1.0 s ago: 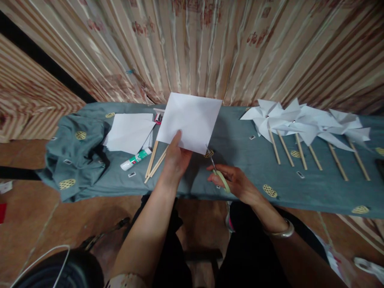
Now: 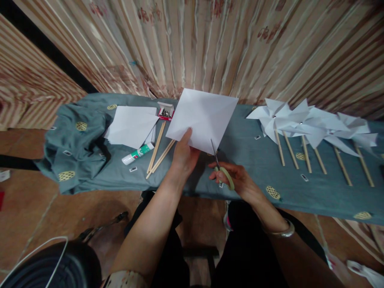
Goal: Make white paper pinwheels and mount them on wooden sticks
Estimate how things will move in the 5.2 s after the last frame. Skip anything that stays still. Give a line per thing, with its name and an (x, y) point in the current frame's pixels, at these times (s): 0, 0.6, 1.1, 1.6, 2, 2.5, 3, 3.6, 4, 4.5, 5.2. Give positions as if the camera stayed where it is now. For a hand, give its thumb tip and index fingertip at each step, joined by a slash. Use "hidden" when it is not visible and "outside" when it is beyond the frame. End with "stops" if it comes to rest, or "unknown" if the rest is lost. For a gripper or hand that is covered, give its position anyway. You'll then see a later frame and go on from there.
white square paper sheet: (202, 119) (200, 120) (203, 119) (204, 119) (203, 119) (203, 119) (205, 120) (209, 123) (211, 123) (214, 125) (218, 128)
left hand: (191, 129)/(192, 121) (190, 129)/(191, 121) (191, 127)/(190, 118) (191, 127)/(191, 118) (191, 128)/(191, 119) (191, 128)/(190, 118) (193, 129)/(192, 119) (195, 131)/(196, 122) (198, 131)/(200, 124) (201, 132)/(203, 129) (205, 135)/(207, 132)
right hand: (212, 173)/(208, 169) (211, 175)/(207, 169) (210, 177)/(207, 169) (210, 178)/(207, 171) (211, 178)/(208, 170) (209, 177)/(207, 169) (210, 177)/(208, 169) (211, 176)/(210, 168) (211, 175)/(211, 169) (213, 172)/(211, 168) (215, 172)/(215, 172)

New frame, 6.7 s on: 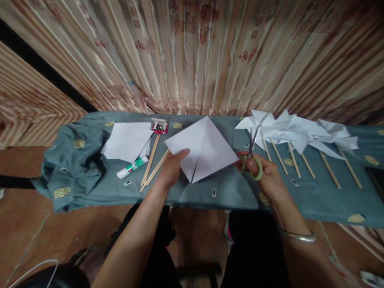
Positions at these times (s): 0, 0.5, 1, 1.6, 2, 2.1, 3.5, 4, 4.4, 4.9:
white square paper sheet: (201, 149) (225, 147) (201, 139) (191, 130) (195, 133) stops
scissors with pale green handles: (251, 154) (258, 149) (239, 156) (219, 179) stops
left hand: (192, 149)/(191, 146) (196, 144)/(207, 152) (189, 142)/(189, 135) (177, 136)/(175, 127) (182, 138)/(180, 131) (182, 137)/(180, 131) (180, 138)/(180, 130) stops
right hand: (243, 161)/(238, 156) (240, 152)/(244, 152) (231, 157)/(227, 156) (214, 190)/(209, 185) (214, 189)/(209, 185) (215, 189)/(209, 185) (213, 190)/(210, 184) stops

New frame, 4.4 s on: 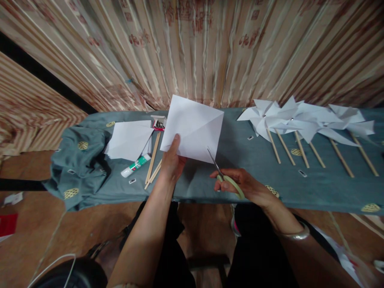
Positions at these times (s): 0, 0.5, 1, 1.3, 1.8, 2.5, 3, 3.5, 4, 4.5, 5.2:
white square paper sheet: (193, 129) (193, 129) (192, 129) (191, 128) (191, 128) (199, 132) (202, 134) (203, 134) stops
left hand: (179, 134)/(176, 127) (178, 135)/(177, 126) (177, 135)/(178, 127) (177, 134)/(175, 126) (177, 135)/(174, 126) (185, 137)/(185, 130) (187, 139)/(187, 130) (189, 138)/(188, 132) (190, 139)/(189, 133) stops

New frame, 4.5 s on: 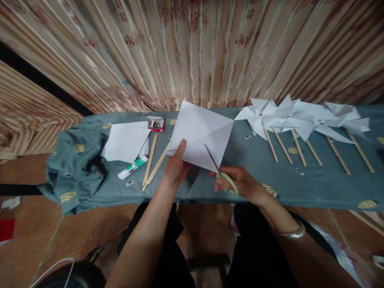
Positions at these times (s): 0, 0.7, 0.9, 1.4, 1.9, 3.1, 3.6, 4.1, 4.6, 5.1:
white square paper sheet: (200, 135) (201, 136) (202, 136) (201, 137) (195, 133) (218, 138) (183, 132) (189, 133) (191, 133) (193, 134)
scissors with pale green handles: (220, 172) (221, 172) (220, 172) (220, 172) (217, 177) (250, 141) (226, 166) (219, 173) stops
left hand: (185, 140)/(186, 133) (188, 139)/(187, 134) (188, 140)/(187, 134) (187, 139)/(187, 134) (179, 138)/(181, 131) (217, 155)/(213, 144) (168, 137)/(167, 128) (173, 138)/(170, 128) (175, 137)/(174, 130) (176, 138)/(175, 130)
right hand: (212, 185)/(210, 181) (211, 185)/(209, 178) (211, 184)/(208, 179) (211, 186)/(211, 179) (212, 194)/(208, 184) (230, 145)/(235, 144) (215, 172)/(214, 172) (211, 183)/(212, 185) stops

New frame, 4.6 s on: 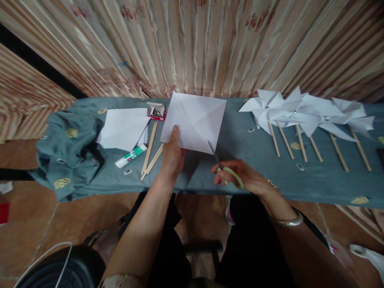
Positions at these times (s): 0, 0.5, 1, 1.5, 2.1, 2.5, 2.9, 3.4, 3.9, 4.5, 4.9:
white square paper sheet: (194, 122) (195, 123) (196, 123) (195, 122) (194, 123) (200, 126) (199, 125) (203, 127) (204, 128) stops
left hand: (176, 125)/(176, 118) (178, 126)/(176, 118) (177, 126)/(175, 117) (177, 125)/(175, 117) (176, 126)/(176, 117) (183, 127)/(183, 120) (182, 127)/(181, 121) (185, 129)/(186, 123) (187, 129)/(186, 124) (188, 132)/(188, 126) (189, 132)/(189, 126)

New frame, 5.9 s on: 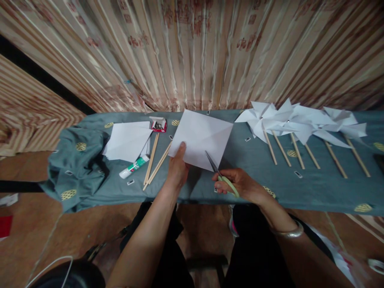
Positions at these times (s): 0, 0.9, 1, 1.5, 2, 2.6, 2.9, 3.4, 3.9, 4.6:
white square paper sheet: (202, 139) (200, 148) (198, 147) (197, 144) (198, 145) (196, 145) (194, 145) (194, 144) (194, 143) (205, 157)
scissors with pale green handles: (220, 174) (225, 172) (219, 178) (217, 177) (217, 177) (214, 177) (212, 177) (211, 176) (211, 176) (254, 150)
left hand: (184, 141)/(184, 135) (186, 145)/(183, 140) (185, 144)/(181, 139) (182, 144)/(180, 138) (184, 144)/(181, 141) (181, 145)/(180, 141) (180, 145)/(178, 140) (179, 145)/(177, 140) (179, 145)/(178, 140) (190, 153)/(187, 148)
right hand: (211, 186)/(214, 186) (217, 183)/(218, 182) (210, 190)/(213, 190) (210, 186)/(209, 190) (211, 185)/(211, 192) (207, 186)/(207, 190) (205, 186)/(205, 189) (204, 184)/(203, 189) (202, 185)/(205, 189) (238, 158)/(240, 153)

